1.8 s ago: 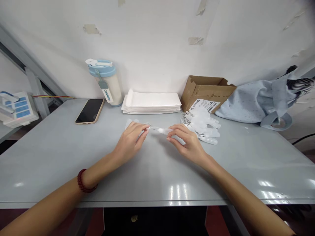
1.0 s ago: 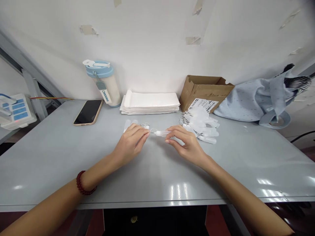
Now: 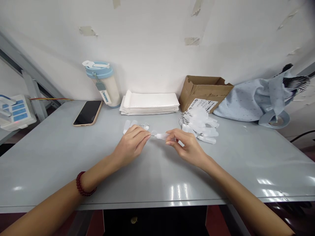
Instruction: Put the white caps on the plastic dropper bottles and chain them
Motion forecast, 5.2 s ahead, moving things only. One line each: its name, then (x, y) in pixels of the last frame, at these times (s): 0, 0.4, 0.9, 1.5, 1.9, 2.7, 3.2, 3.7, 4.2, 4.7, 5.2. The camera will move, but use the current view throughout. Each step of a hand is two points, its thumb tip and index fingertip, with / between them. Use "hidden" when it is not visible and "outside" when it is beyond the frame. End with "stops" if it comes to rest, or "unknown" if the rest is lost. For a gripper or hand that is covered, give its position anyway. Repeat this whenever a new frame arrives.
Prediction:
translucent dropper bottle with white cap: (164, 137) (163, 138) (163, 140) (162, 137) (162, 136) (161, 140) (160, 141) (161, 139) (160, 141) (160, 143) (158, 143)
translucent dropper bottle with white cap: (146, 128) (146, 128) (146, 128) (146, 128) (146, 128) (149, 130) (152, 132) stops
left hand: (148, 137)/(152, 137) (148, 140)/(153, 140) (149, 142)/(154, 142) (150, 137)/(152, 138) (149, 136)/(150, 139) (149, 140)/(152, 143) (150, 142)/(151, 144) (149, 138)/(150, 139) (150, 141)/(151, 143) (149, 142)/(151, 145) (149, 140)/(151, 142)
right hand: (169, 140)/(169, 146) (168, 142)/(168, 147) (167, 143)/(168, 149) (168, 141)/(167, 147) (166, 140)/(163, 135) (165, 142)/(161, 140) (163, 143)/(160, 141) (165, 142)/(161, 140) (164, 144)/(161, 142) (163, 145)/(160, 143) (158, 146)/(157, 148)

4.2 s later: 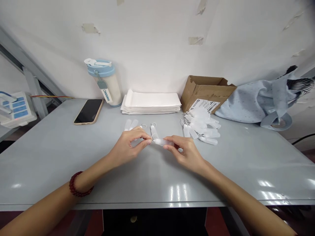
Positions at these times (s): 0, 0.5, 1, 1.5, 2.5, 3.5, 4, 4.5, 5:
translucent dropper bottle with white cap: (154, 132) (154, 132) (154, 132) (154, 132) (154, 132) (146, 129) (148, 129) (149, 132) (151, 130)
translucent dropper bottle with white cap: (187, 131) (187, 131) (187, 131) (187, 131) (186, 128) (183, 129) (174, 130) (166, 136) (163, 139)
left hand: (151, 141)/(153, 143) (150, 142)/(153, 145) (151, 140)/(152, 142) (155, 141)/(153, 144) (150, 135)/(150, 130) (149, 137)/(148, 135) (150, 141)/(151, 137) (151, 137)/(152, 127) (150, 132)/(152, 135)
right hand: (165, 145)/(162, 143) (164, 146)/(161, 144) (160, 146)/(158, 148) (156, 152)/(156, 145) (184, 130)/(186, 129) (183, 132)/(186, 131) (174, 132)/(176, 128) (167, 142)/(166, 139) (166, 145)/(164, 142)

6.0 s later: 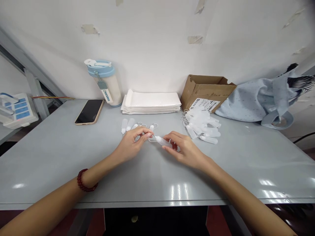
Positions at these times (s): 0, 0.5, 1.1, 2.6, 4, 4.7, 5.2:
left hand: (151, 133)/(154, 136) (151, 133)/(154, 136) (151, 135)/(154, 138) (150, 134)/(152, 136) (152, 138)/(152, 142) (149, 132)/(149, 137) (149, 132)/(149, 138)

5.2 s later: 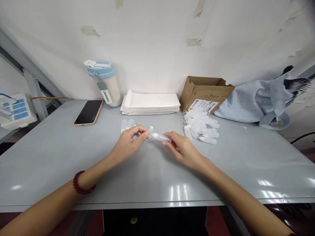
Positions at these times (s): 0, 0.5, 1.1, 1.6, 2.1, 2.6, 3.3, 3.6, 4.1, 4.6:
left hand: (149, 132)/(149, 138) (149, 133)/(149, 140) (150, 136)/(149, 141) (150, 137)/(150, 143) (151, 136)/(151, 143) (150, 134)/(149, 143) (150, 138)/(150, 145) (150, 137)/(150, 145) (149, 134)/(152, 129) (162, 155)/(157, 127)
right hand: (164, 143)/(162, 139) (165, 143)/(162, 139) (166, 144)/(161, 140) (165, 146)/(161, 141) (165, 145)/(161, 140) (167, 143)/(163, 139) (165, 146)/(162, 141) (165, 146)/(162, 141) (167, 138)/(164, 146) (163, 138)/(161, 150)

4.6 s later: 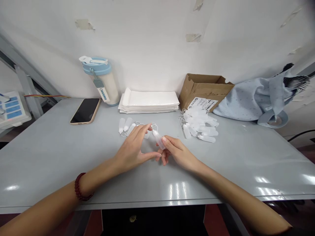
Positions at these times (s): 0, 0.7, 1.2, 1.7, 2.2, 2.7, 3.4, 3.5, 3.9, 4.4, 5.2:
translucent dropper bottle with white cap: (159, 140) (149, 139) (142, 134) stops
translucent dropper bottle with white cap: (187, 132) (187, 132) (187, 132) (187, 132) (187, 132) (186, 129) (180, 127) (178, 128) (165, 139) (164, 140) (162, 143)
left hand: (161, 154)/(155, 126) (151, 147)/(149, 126) (142, 142)/(146, 124) (139, 139)/(145, 117) (138, 138)/(145, 118) (136, 140)/(149, 121) (137, 141)/(150, 124) (138, 138)/(149, 123) (145, 134)/(150, 123) (146, 133)/(150, 132) (149, 137)/(153, 139)
right hand: (161, 137)/(160, 149) (162, 137)/(159, 145) (176, 126)/(175, 131) (182, 122)/(181, 126) (188, 126)/(188, 126) (184, 129)/(188, 130) (180, 129)/(182, 126) (177, 130)/(179, 127) (165, 141)/(164, 137) (164, 143)/(162, 138) (162, 146)/(160, 142)

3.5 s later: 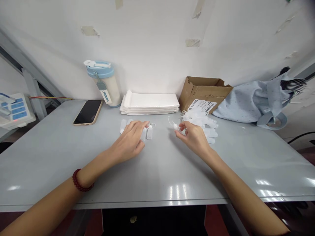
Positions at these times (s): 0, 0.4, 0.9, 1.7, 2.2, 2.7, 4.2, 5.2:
translucent dropper bottle with white cap: (178, 129) (165, 139) (164, 141) (162, 143) (162, 144) (162, 145) (165, 146) (165, 149)
left hand: (139, 139)/(150, 124) (146, 135)/(151, 124) (147, 134)/(151, 133) (150, 138)/(154, 139) (149, 138)/(153, 140) (149, 139)/(153, 141) (152, 140)/(154, 145) (154, 143)/(154, 151)
right hand: (177, 131)/(179, 128) (165, 142)/(164, 138) (164, 144)/(162, 139) (162, 146)/(160, 142) (162, 147)/(159, 143) (161, 147)/(159, 144) (163, 148)/(162, 145) (163, 150)/(161, 148)

